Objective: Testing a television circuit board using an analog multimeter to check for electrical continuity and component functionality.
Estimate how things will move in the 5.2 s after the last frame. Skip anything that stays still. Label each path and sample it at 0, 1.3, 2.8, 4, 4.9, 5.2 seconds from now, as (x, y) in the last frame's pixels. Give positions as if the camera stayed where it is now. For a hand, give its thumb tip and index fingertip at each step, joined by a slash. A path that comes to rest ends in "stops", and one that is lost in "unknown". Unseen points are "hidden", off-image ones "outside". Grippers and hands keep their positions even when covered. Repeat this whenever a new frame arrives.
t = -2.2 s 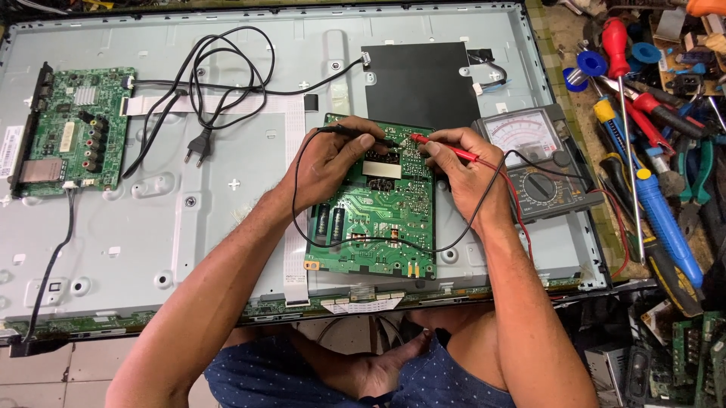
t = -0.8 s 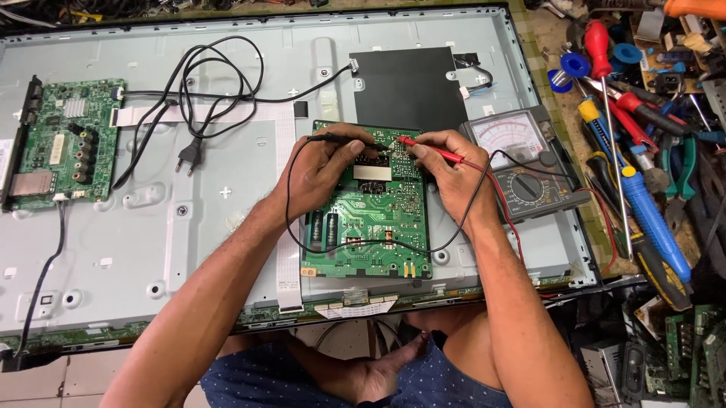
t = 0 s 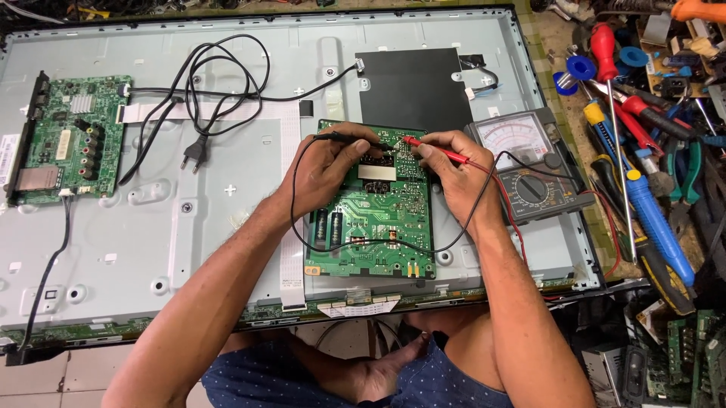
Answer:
black multimeter probe: (352, 139) (351, 138) (347, 137) (325, 127) stops
left hand: (371, 141)/(384, 140) (371, 138)/(383, 133) (367, 137)/(382, 138) (337, 121)/(351, 129) (340, 125)/(354, 126) (341, 127)/(354, 128)
right hand: (415, 145)/(415, 140) (432, 147)/(429, 147) (420, 145)/(420, 141) (418, 153)/(417, 151) (416, 148)/(414, 141) (414, 147)/(415, 141)

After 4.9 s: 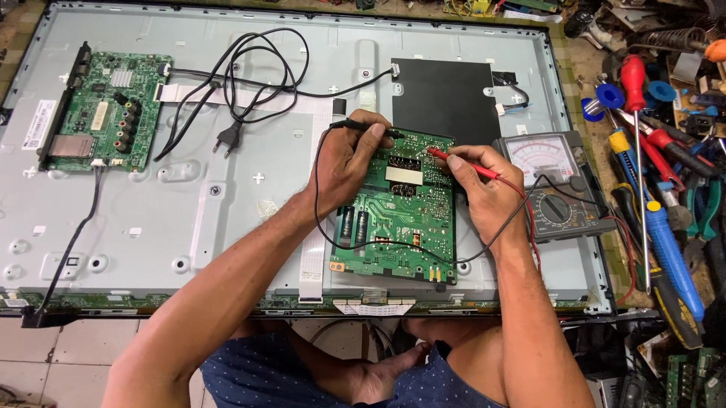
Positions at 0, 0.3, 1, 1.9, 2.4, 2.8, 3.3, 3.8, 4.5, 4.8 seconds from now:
left hand: (381, 126)/(391, 129) (381, 128)/(392, 130) (387, 127)/(401, 125) (391, 129)/(405, 127) (393, 130)/(404, 129) (395, 131)/(407, 131) (392, 134)/(407, 138) stops
right hand: (450, 156)/(448, 150) (449, 155)/(449, 149) (449, 155)/(445, 149) (448, 158)/(444, 151) (449, 159)/(445, 153) (448, 160)/(443, 153) (449, 152)/(446, 143) (439, 152)/(439, 143) stops

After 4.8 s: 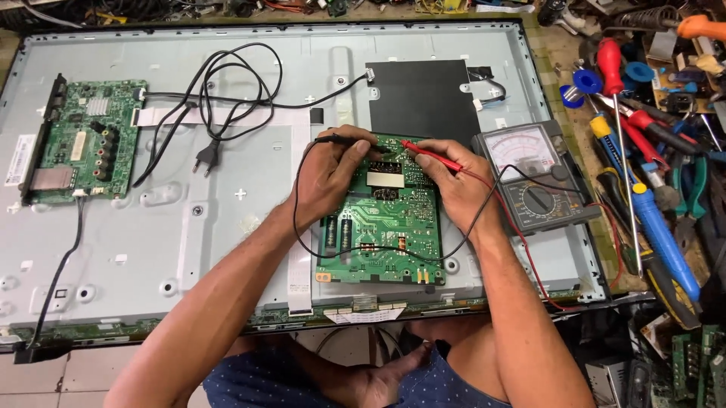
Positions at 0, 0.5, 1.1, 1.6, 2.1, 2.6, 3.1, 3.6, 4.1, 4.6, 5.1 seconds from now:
left hand: (367, 140)/(383, 143) (367, 141)/(381, 143) (366, 140)/(380, 136) (367, 141)/(380, 136) (366, 138)/(379, 137) (364, 140)/(379, 143) (365, 140)/(379, 144) (353, 132)/(365, 131) (358, 136)/(371, 135) stops
right hand: (415, 155)/(412, 145) (415, 155)/(413, 144) (431, 155)/(424, 152) (432, 155)/(424, 153) (427, 157)/(422, 152) (418, 153)/(419, 144) (415, 154)/(415, 145) (425, 154)/(422, 149) (417, 161)/(411, 156) stops

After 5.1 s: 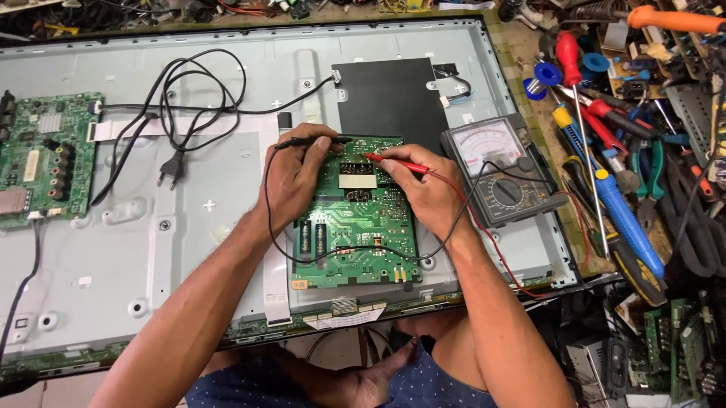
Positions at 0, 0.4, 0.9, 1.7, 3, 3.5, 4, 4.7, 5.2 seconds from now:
black multimeter probe: (313, 141) (306, 139) (308, 142) (296, 136) (295, 134) (298, 135) (301, 137) (298, 135) (294, 133)
left hand: (326, 136)/(338, 138) (318, 138)/(334, 140) (320, 139)/(335, 144) (304, 129)/(322, 132) (304, 129)/(318, 131) (309, 131)/(323, 132) (313, 133)/(326, 134) (307, 130)/(322, 134) (303, 127)/(316, 130)

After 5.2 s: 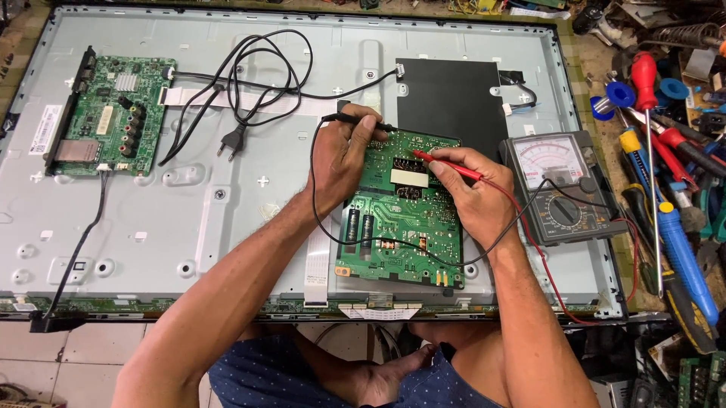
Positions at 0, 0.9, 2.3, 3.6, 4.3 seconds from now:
red multimeter probe: (448, 165) (457, 161) (464, 157) (461, 153) (450, 155)
right hand: (433, 163)/(429, 157) (439, 155)/(435, 149) (449, 148)/(448, 144) (447, 147)/(446, 139) (435, 153)/(433, 141)

